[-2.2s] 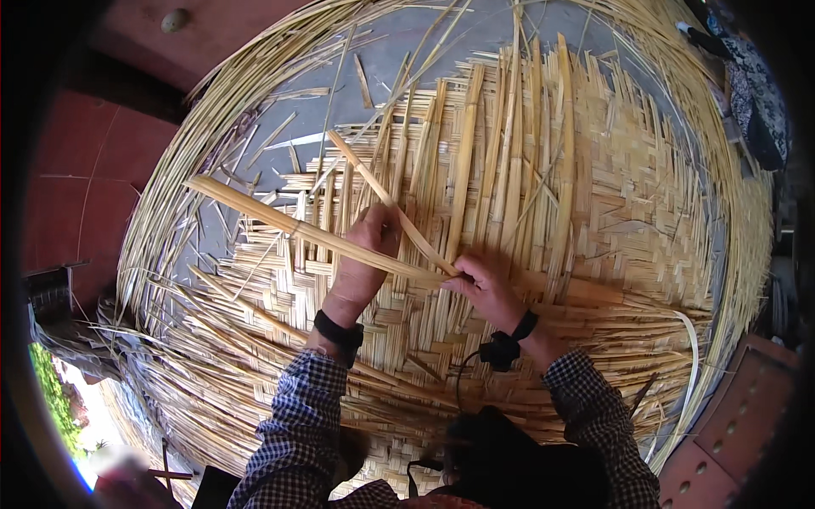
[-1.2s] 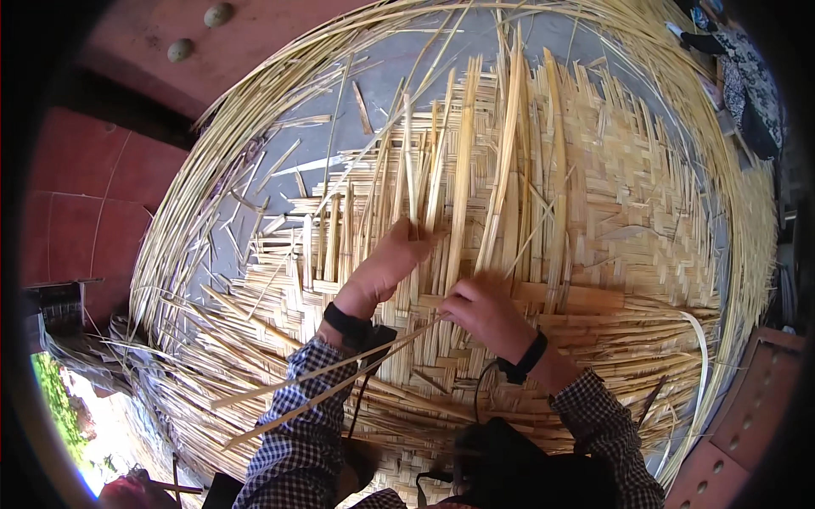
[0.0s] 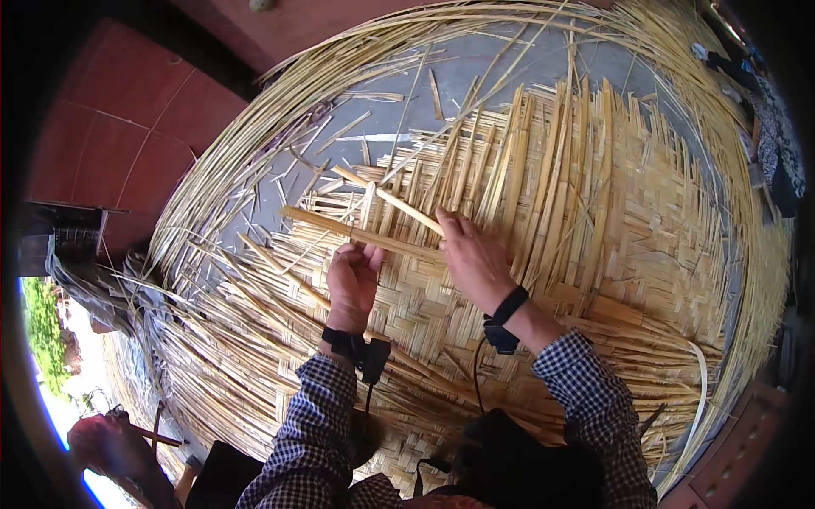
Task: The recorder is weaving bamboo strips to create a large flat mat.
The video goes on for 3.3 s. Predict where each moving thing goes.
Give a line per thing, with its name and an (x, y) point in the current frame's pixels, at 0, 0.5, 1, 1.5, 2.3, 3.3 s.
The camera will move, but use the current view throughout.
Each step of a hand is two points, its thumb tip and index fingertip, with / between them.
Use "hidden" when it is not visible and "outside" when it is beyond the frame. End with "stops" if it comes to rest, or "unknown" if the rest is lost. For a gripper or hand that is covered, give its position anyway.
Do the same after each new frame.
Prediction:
wide flat bamboo strip: (363, 235) (356, 253) (355, 278) (354, 287) (465, 173) (360, 229)
short flat bamboo strip: (395, 201) (413, 219) (372, 305) (369, 326) (403, 194) hidden
left hand: (353, 246)/(357, 241) (400, 202)/(389, 190) (374, 192)/(368, 185) (346, 132)/(344, 132) (433, 237)/(428, 221) (332, 235)/(343, 231)
right hand: (443, 239)/(443, 221) (436, 269)/(445, 251) (439, 279)/(443, 272) (440, 282)/(440, 274) (456, 265)/(466, 269) (451, 264)/(457, 254)

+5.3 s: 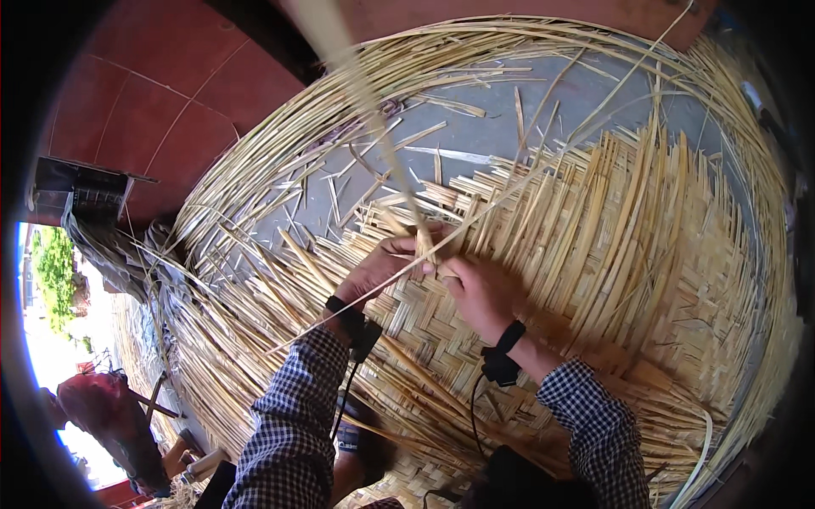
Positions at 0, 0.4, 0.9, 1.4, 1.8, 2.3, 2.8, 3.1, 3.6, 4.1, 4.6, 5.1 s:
left hand: (433, 267)/(440, 248) (408, 246)/(399, 222) (403, 238)/(405, 231) (410, 230)/(408, 214) (420, 237)/(418, 230) (449, 247)/(442, 229) (502, 313)/(487, 269) (547, 332)/(525, 292) (545, 338)/(552, 305) (556, 322)/(551, 318) (553, 328)/(545, 309) (554, 350)/(556, 319)
right hand: (458, 270)/(458, 262) (456, 251)/(470, 244) (482, 314)/(499, 291) (489, 349)/(500, 309) (519, 400)/(515, 383) (552, 401)/(547, 386) (639, 360)/(647, 355) (643, 326)/(649, 321) (664, 334)/(667, 309) (647, 316)/(657, 301) (640, 329)/(642, 316) (624, 336)/(629, 326)

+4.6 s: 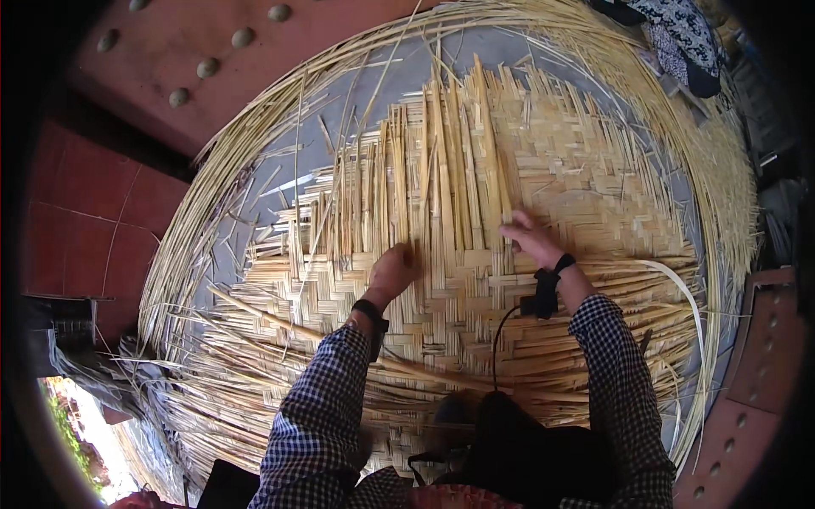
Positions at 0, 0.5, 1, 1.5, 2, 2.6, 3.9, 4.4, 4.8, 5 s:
thin pale bamboo sliver: (315, 242) (315, 242) (315, 242) (315, 242) (315, 242) (139, 190) hidden hidden hidden hidden
left hand: (425, 269)/(411, 258) (431, 284)/(414, 258) (389, 232)/(382, 226) (390, 252)/(385, 246) (381, 301)/(381, 287) (172, 163)/(170, 153) (471, 437)/(478, 415) (489, 454)/(501, 435) (486, 450)/(493, 444) (485, 445)/(495, 441)
right hand: (500, 227)/(505, 219) (496, 244)/(499, 234) (452, 275)/(447, 271) (436, 288)/(432, 278) (433, 306)/(438, 284) (454, 312)/(448, 301) (512, 401)/(507, 385) (506, 397)/(497, 385) (503, 399)/(504, 395) (509, 397)/(507, 387)

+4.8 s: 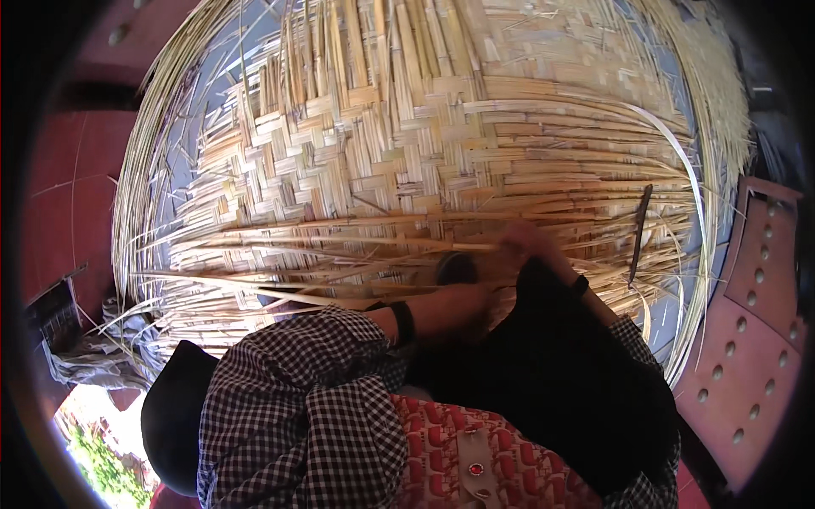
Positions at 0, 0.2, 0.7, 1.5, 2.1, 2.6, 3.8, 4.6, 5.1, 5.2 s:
long narrow bamboo strip: hidden hidden (397, 298) (345, 305) (327, 286) (447, 127) (407, 47) (372, 98) (347, 126) (345, 122)
left hand: (489, 313)/(495, 307) (487, 305)/(498, 301) (482, 336)/(486, 330) (500, 318)/(502, 314) (497, 314)/(505, 301) (538, 296)/(548, 271) (326, 12)/(347, 7) (407, 94)/(402, 88) (425, 124)/(415, 122) (407, 121)/(396, 119)
right hand: (500, 248)/(501, 243) (506, 247)/(502, 236) (511, 265)/(508, 260) (528, 268)/(524, 259) (522, 257)/(518, 248) (616, 189)/(595, 202) (722, 125)/(726, 122) (442, 100)/(446, 99) (454, 136)/(461, 126) (459, 146)/(467, 134)

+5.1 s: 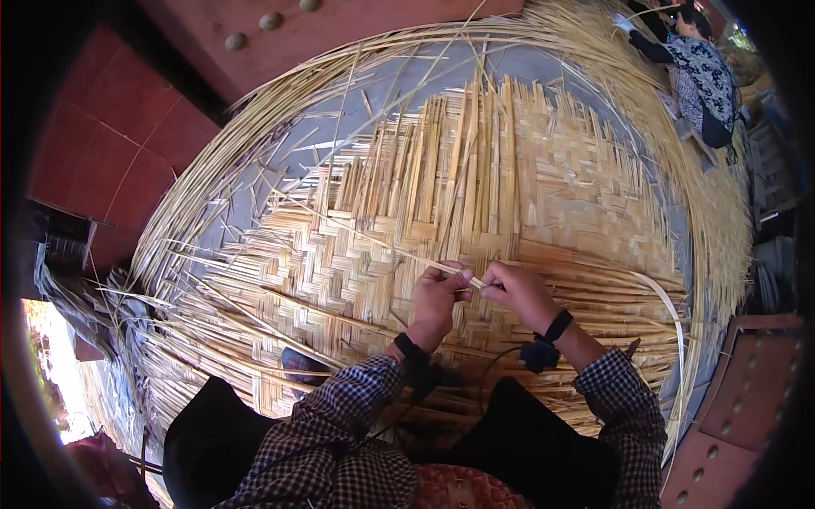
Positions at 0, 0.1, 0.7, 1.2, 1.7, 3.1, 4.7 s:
long narrow bamboo strip: (407, 255) (406, 250) (400, 232) (408, 242) (410, 241) (410, 253) (542, 174)
left hand: (466, 272)/(459, 268) (452, 265)/(444, 260) (422, 237)/(413, 229) (422, 243)/(412, 235) (424, 243)/(412, 233) (397, 242)/(389, 238) (460, 196)/(445, 200)
right hand: (486, 290)/(493, 283) (487, 298)/(495, 290) (516, 281)/(518, 273) (522, 275)/(524, 272) (520, 279)/(523, 276) (520, 318)/(527, 313) (535, 213)/(534, 218)

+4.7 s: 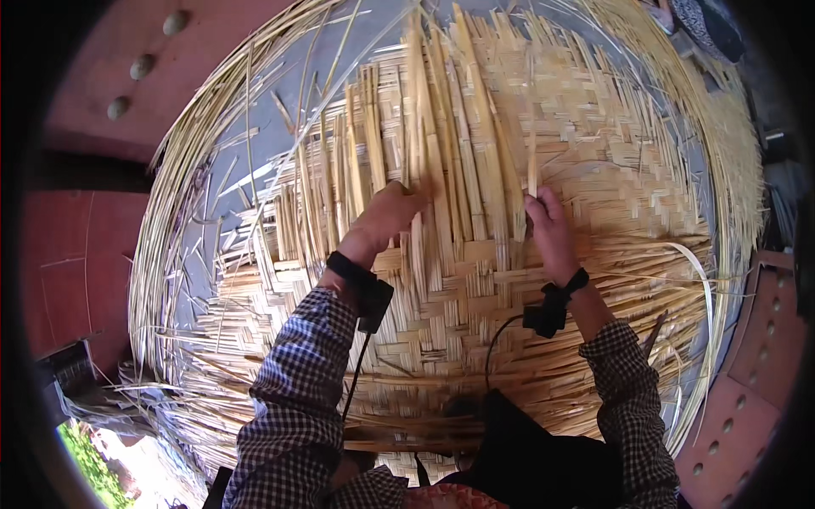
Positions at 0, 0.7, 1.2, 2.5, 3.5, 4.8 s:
long narrow bamboo strip: (532, 140) (526, 159) (484, 206) (387, 243) (392, 242) (337, 251)
left hand: (426, 197)/(411, 203) (412, 139)/(465, 159) (440, 172)/(442, 162) (306, 249)/(295, 249) (333, 249)/(332, 250) (328, 267)/(326, 250)
right hand: (531, 197)/(531, 202) (524, 196)/(515, 195) (501, 209)/(502, 207) (534, 230)/(534, 225) (533, 224)/(534, 221) (376, 203)/(370, 189)

